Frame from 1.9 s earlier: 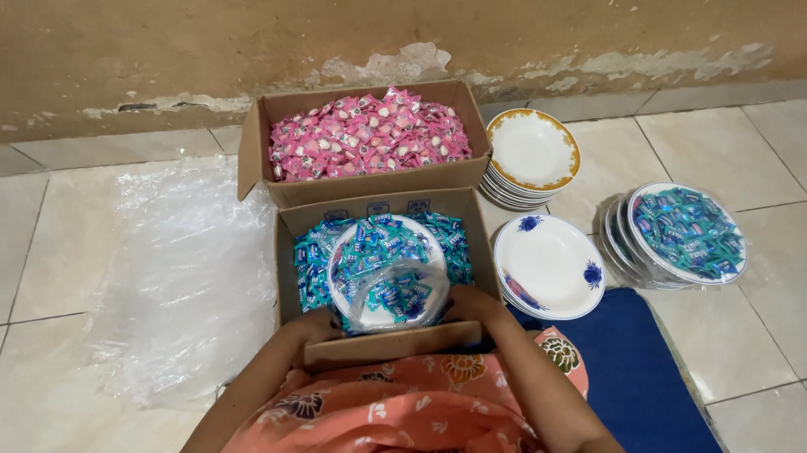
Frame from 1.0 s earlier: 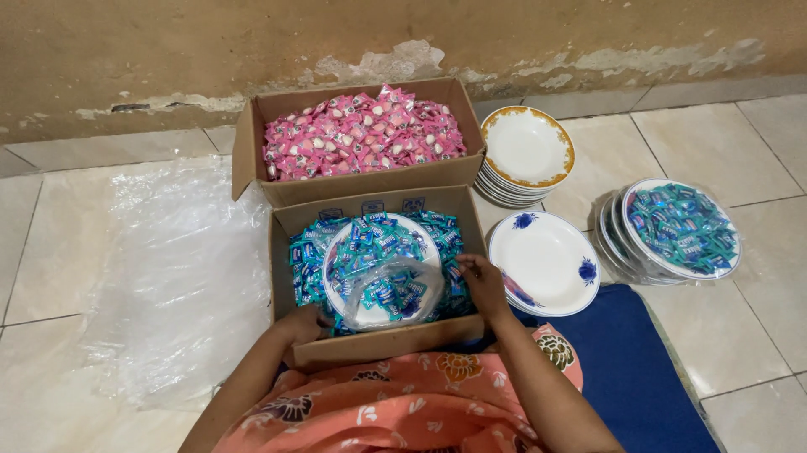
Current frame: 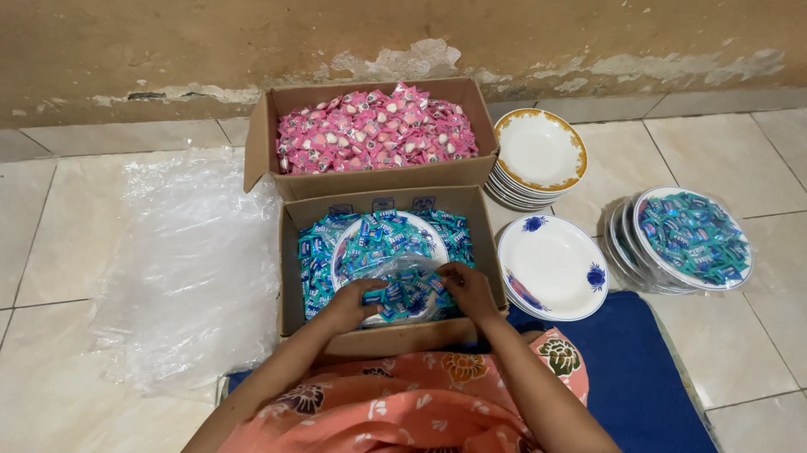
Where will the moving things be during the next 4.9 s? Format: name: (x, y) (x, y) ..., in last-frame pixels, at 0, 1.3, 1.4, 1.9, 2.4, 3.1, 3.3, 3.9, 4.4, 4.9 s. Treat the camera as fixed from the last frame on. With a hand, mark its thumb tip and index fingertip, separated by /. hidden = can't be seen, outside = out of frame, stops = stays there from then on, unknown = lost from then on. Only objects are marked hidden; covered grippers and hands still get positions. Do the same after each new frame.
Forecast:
left hand: (381, 310)/(388, 284) (330, 328)/(325, 324) (322, 326)/(321, 322) (331, 303)/(336, 303) (378, 295)/(382, 282) (338, 311)/(338, 305) (352, 328)/(348, 315) (320, 329)/(325, 325) (320, 328)/(318, 324) (320, 322)/(320, 322)
right hand: (441, 281)/(436, 270) (450, 318)/(453, 311) (454, 317)/(456, 311) (465, 300)/(463, 298) (457, 303)/(453, 293) (444, 262)/(434, 254) (452, 308)/(451, 287) (456, 311)/(454, 308) (463, 290)/(451, 279) (464, 276)/(459, 259)

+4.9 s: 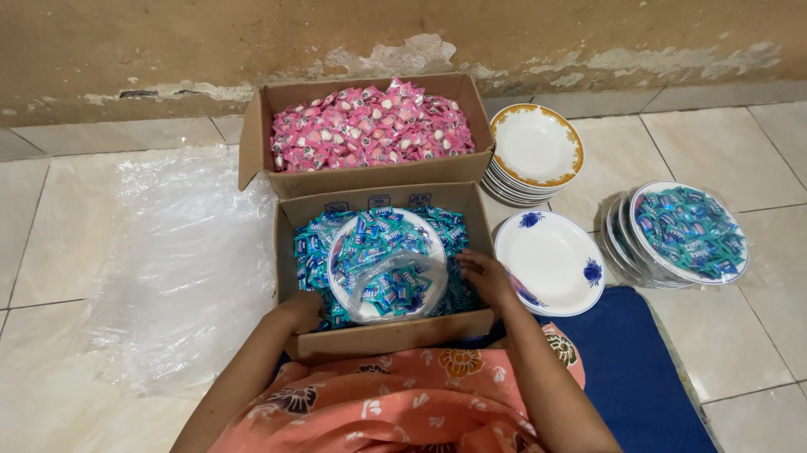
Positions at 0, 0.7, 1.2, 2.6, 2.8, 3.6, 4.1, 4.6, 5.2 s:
left hand: (318, 320)/(317, 320) (359, 303)/(366, 297) (340, 279)/(348, 270) (318, 326)/(318, 320) (316, 325)/(314, 319) (380, 295)/(380, 273) (348, 327)/(343, 307) (316, 324)/(333, 322) (320, 316)/(332, 310)
right hand: (461, 273)/(455, 255) (413, 282)/(407, 272) (450, 255)/(441, 246) (463, 275)/(458, 252) (462, 275)/(459, 252) (429, 287)/(416, 266) (446, 307)/(448, 306) (457, 286)/(444, 277) (455, 275)/(446, 248)

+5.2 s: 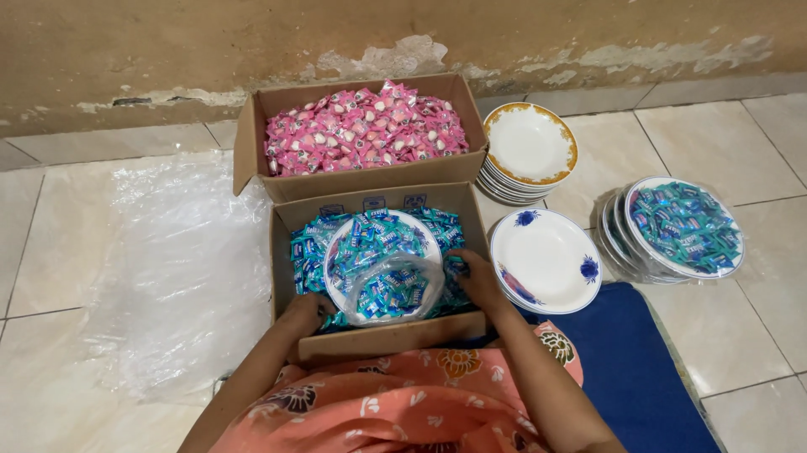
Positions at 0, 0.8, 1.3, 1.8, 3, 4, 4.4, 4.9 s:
left hand: (321, 318)/(333, 312) (368, 297)/(373, 285) (364, 278)/(371, 265) (347, 328)/(336, 325) (318, 307)/(323, 299) (333, 290)/(338, 278) (371, 286)/(377, 264) (341, 331)/(339, 328)
right hand: (455, 275)/(445, 249) (442, 272)/(439, 256) (409, 281)/(396, 267) (444, 311)/(443, 302) (449, 262)/(451, 254) (443, 266)/(438, 257) (415, 279)/(403, 268) (452, 311)/(449, 300)

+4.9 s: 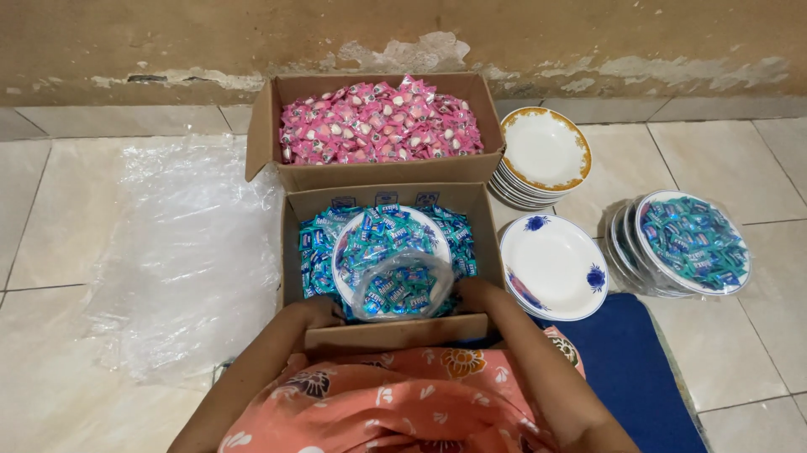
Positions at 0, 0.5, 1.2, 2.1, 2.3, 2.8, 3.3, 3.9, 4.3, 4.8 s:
left hand: (344, 324)/(341, 321) (323, 315)/(318, 311) (336, 293)/(339, 287) (335, 303)/(331, 294) (334, 322)/(343, 320) (340, 321)/(335, 317) (340, 322)/(342, 318) (331, 298)/(329, 296) (346, 276)/(335, 279) (374, 305)/(386, 284)
right hand: (456, 310)/(454, 300) (466, 285)/(456, 281) (474, 274)/(471, 272) (465, 263)/(460, 248) (453, 313)/(454, 301) (458, 273)/(454, 264) (467, 259)/(465, 250) (468, 260)/(469, 247) (469, 257)/(470, 245) (397, 308)/(391, 308)

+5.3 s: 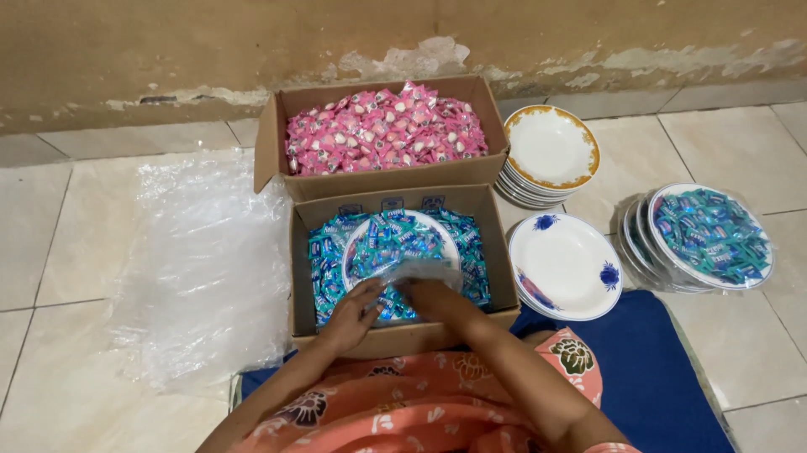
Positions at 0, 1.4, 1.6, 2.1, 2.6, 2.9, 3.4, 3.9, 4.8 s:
small handful of blue wrapped candies: hidden hidden hidden hidden hidden (485, 266) (495, 261) (470, 281) hidden
left hand: (380, 308)/(387, 287) (380, 298)/(385, 278) (342, 289)/(342, 275) (338, 328)/(341, 322) (334, 325)/(340, 320) (334, 321)/(340, 318) (339, 305)/(343, 299) (399, 308)/(397, 286) (343, 336)/(350, 332)
right hand: (407, 302)/(401, 294) (406, 298)/(393, 295) (463, 248)/(454, 240) (462, 312)/(464, 305) (473, 289)/(467, 272) (472, 269)/(475, 257) (484, 261)/(484, 252) (458, 290)/(465, 275) (461, 318)/(465, 308)

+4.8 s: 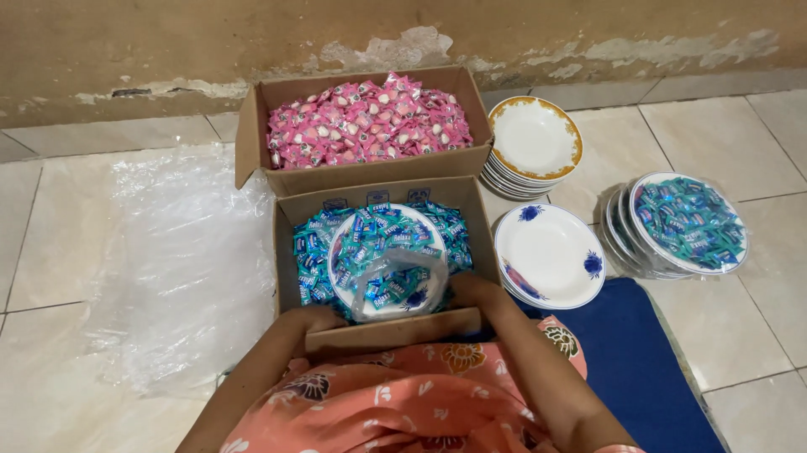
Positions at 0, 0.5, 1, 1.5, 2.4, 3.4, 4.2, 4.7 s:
left hand: (329, 331)/(337, 327) (329, 319)/(330, 320) (344, 307)/(342, 307) (370, 289)/(379, 282) (330, 293)/(327, 289) (318, 345)/(319, 338) (327, 342)/(323, 333) (316, 360)/(324, 356)
right hand: (447, 309)/(451, 299) (454, 280)/(453, 277) (456, 267)/(453, 260) (421, 276)/(420, 266) (455, 274)/(456, 270) (460, 323)/(460, 312) (477, 335)/(487, 340) (486, 341)/(486, 336)

